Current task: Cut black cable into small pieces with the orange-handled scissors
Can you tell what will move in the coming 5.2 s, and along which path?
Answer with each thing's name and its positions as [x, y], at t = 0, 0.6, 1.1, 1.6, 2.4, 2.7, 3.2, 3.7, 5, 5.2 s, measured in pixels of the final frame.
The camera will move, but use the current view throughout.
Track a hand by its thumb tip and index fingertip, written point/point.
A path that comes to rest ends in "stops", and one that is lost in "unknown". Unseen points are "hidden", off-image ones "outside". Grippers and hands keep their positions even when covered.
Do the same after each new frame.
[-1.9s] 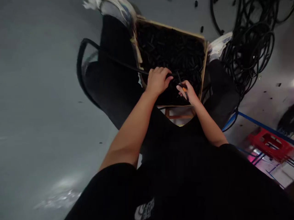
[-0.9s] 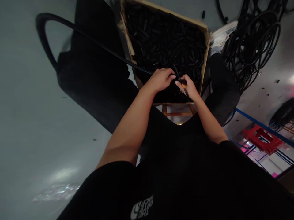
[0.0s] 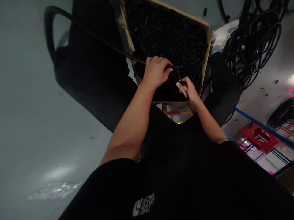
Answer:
orange-handled scissors: [183, 84] [182, 76] [184, 78] [182, 83] [183, 77] [185, 76] [187, 79] [183, 81] [183, 84] [185, 80]
long black cable: [101, 40] [100, 40] [100, 39] [102, 40] [102, 40] [102, 41] [104, 42] stops
left hand: [173, 69]/[172, 68] [172, 61]/[172, 65] [172, 68]/[174, 70] [172, 68]/[174, 58] [172, 65]/[176, 64] [175, 68]/[179, 68] [173, 63]/[174, 68] [178, 71]/[177, 64] [176, 71]/[177, 59] [176, 71]/[178, 58]
right hand: [170, 79]/[182, 83] [167, 71]/[178, 75] [170, 72]/[180, 75] [168, 79]/[180, 82] [171, 71]/[179, 75] [175, 71]/[181, 76] [175, 73]/[183, 76] [171, 77]/[180, 78] [170, 79]/[180, 81] [172, 75]/[181, 79]

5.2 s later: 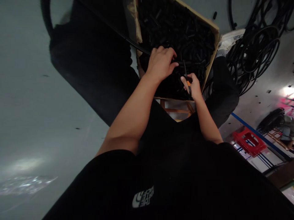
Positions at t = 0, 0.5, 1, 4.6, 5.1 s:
orange-handled scissors: [188, 80] [187, 80] [188, 81] [184, 70] [198, 76]
long black cable: [114, 30] [116, 34] [116, 34] [102, 32] [81, 28]
left hand: [182, 70]/[185, 57] [185, 72]/[185, 67] [178, 64]/[181, 67] [166, 49]/[158, 45] [158, 54]/[146, 46]
right hand: [176, 73]/[185, 78] [176, 72]/[184, 77] [178, 74]/[184, 78] [179, 73]/[183, 70] unknown

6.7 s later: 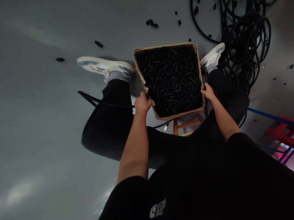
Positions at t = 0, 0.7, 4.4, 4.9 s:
orange-handled scissors: [203, 90] [204, 90] [184, 111] [184, 109]
long black cable: [108, 105] [105, 105] [124, 139] [128, 130]
left hand: [150, 98]/[146, 95] [149, 98]/[146, 93] [171, 105]/[171, 101] [176, 107]/[175, 103]
right hand: [200, 91]/[204, 88] [200, 89]/[200, 83] [181, 117]/[182, 108] [176, 111]/[182, 107]

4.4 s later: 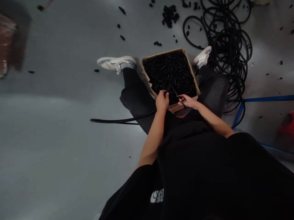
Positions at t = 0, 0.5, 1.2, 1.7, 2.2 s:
orange-handled scissors: [180, 99] [179, 96] [176, 97] [175, 96] [174, 95]
long black cable: [126, 120] [130, 111] [130, 101] [130, 97] [129, 106]
right hand: [176, 104]/[178, 98] [171, 97]/[177, 95] stops

